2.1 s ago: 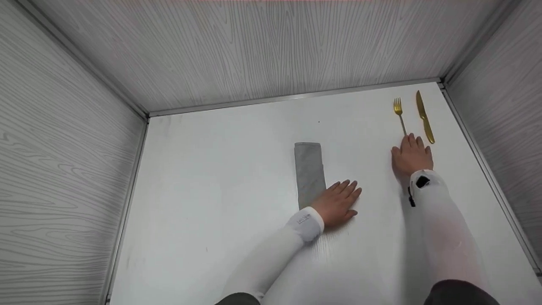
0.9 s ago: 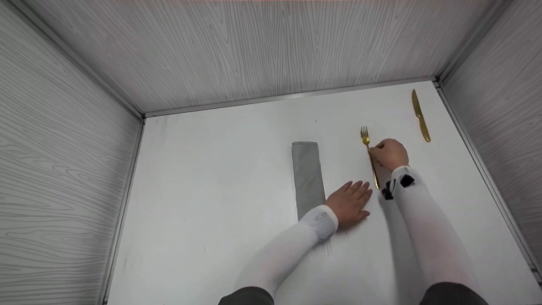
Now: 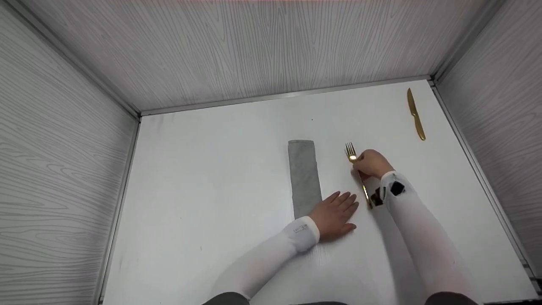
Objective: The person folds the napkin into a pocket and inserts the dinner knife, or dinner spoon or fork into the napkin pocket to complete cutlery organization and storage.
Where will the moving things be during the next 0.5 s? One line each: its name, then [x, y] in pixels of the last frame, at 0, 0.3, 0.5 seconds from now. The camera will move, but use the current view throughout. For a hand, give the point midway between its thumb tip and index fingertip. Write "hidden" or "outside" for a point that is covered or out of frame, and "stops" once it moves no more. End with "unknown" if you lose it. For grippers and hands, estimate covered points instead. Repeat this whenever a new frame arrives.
gold fork: [360, 176] [348, 157] [330, 143]
left hand: [350, 210] [319, 206] [310, 208]
right hand: [351, 163] [341, 142] [329, 131]

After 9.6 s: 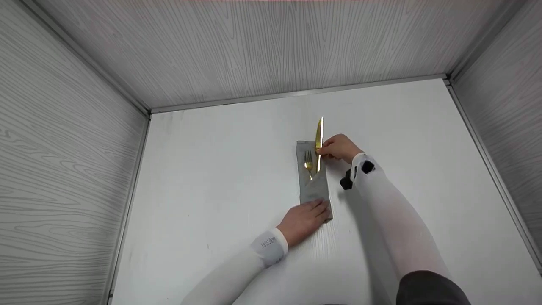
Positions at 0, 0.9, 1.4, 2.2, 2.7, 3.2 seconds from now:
gold dinner knife: [318, 148] [319, 156] [318, 157] [318, 160] stops
right hand: [315, 149] [321, 163] [319, 160] [320, 163] stops

